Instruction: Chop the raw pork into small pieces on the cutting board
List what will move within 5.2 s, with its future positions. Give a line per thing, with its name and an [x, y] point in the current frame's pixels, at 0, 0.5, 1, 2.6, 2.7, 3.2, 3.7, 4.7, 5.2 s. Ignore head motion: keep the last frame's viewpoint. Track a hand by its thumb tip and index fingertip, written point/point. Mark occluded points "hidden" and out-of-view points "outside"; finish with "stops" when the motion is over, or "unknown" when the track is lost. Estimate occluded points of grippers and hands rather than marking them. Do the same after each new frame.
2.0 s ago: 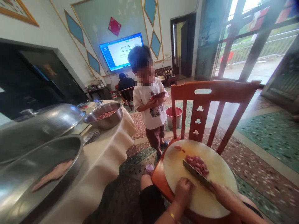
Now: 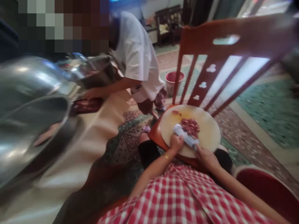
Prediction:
left hand: [181, 137]/[181, 140] [181, 138]/[182, 137] [183, 141]/[184, 140] [179, 132]/[183, 131] [179, 132]/[184, 131] [172, 119]/[175, 118] [179, 112]/[178, 113] [179, 136]/[181, 134] [180, 136]/[181, 135]
right hand: [198, 154]/[195, 146] [199, 143]/[198, 143] [193, 144]/[193, 144] unknown

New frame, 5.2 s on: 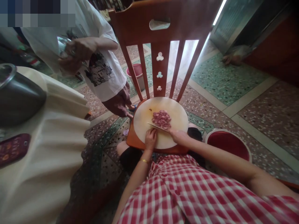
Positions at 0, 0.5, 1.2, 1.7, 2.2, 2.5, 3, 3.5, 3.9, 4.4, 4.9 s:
kitchen knife: [159, 128] [146, 128] [154, 129] [155, 127] [155, 130] [144, 128] [155, 131] [154, 130] [155, 130] [159, 128] [150, 130]
right hand: [171, 135]/[168, 133] [159, 132]/[157, 131] [167, 135]/[161, 133] [167, 132]/[164, 131] [167, 135]/[165, 135] [158, 133]/[156, 132] [168, 137]/[165, 134] [167, 134]/[164, 132] [166, 135]/[164, 135] [172, 135]/[169, 133] [164, 135]/[160, 133]

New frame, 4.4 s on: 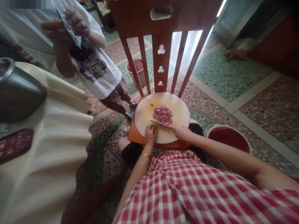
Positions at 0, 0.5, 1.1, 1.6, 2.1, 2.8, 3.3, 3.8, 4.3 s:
kitchen knife: [161, 123] [151, 125] [159, 124] [144, 125] [157, 125] [154, 122] [156, 125] [153, 122] [173, 125]
left hand: [156, 128]/[157, 128] [154, 130]/[156, 128] [155, 129]/[156, 128] [154, 130]/[155, 127] [155, 129]/[155, 127] [155, 128]/[157, 127] [155, 129]/[156, 127] [155, 128]/[156, 127] [150, 119]/[152, 116]
right hand: [174, 131]/[170, 128] [165, 130]/[161, 129] [173, 129]/[170, 129] [156, 128]/[155, 129] [170, 130]/[168, 130] [166, 129]/[163, 125] [171, 132]/[166, 128] [165, 129]/[163, 127] [187, 129]/[188, 131]

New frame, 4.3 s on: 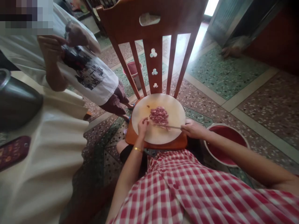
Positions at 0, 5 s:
kitchen knife: [168, 126] [163, 120]
right hand: [182, 130]/[183, 131] [176, 127]/[174, 127]

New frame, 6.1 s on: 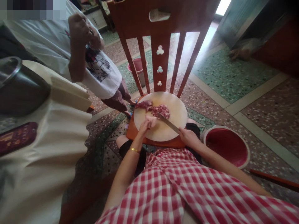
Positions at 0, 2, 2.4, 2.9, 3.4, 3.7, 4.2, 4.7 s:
kitchen knife: [169, 123] [173, 124] [171, 126] [172, 126] [155, 126] [150, 125] [160, 126] [148, 123]
pale fatty pork piece: [152, 120] [160, 124] [160, 124] [156, 126] hidden hidden hidden hidden
left hand: [150, 120]/[150, 123] [158, 133]/[159, 131] [147, 122]/[147, 117] [158, 126]/[156, 124] [154, 130]/[156, 127] stops
right hand: [179, 132]/[179, 133] [182, 134]/[182, 134] [181, 135]/[181, 136] [180, 134]/[180, 135] [170, 136]/[167, 135] [163, 132]/[161, 131] [171, 133]/[169, 131] [162, 130]/[160, 128]

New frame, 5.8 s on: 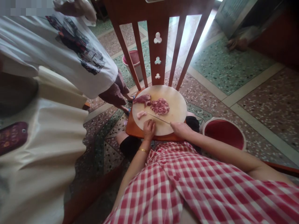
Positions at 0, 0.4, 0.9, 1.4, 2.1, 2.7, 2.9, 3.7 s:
kitchen knife: [160, 119] [144, 116] [154, 121] [157, 120] [146, 120] [148, 120] [145, 121] hidden
right hand: [173, 127]/[172, 127] [158, 124]/[156, 123] [169, 128]/[167, 128] [168, 126]/[166, 126] [161, 126]/[158, 125] [161, 127]/[159, 126] [160, 126]/[156, 123] unknown

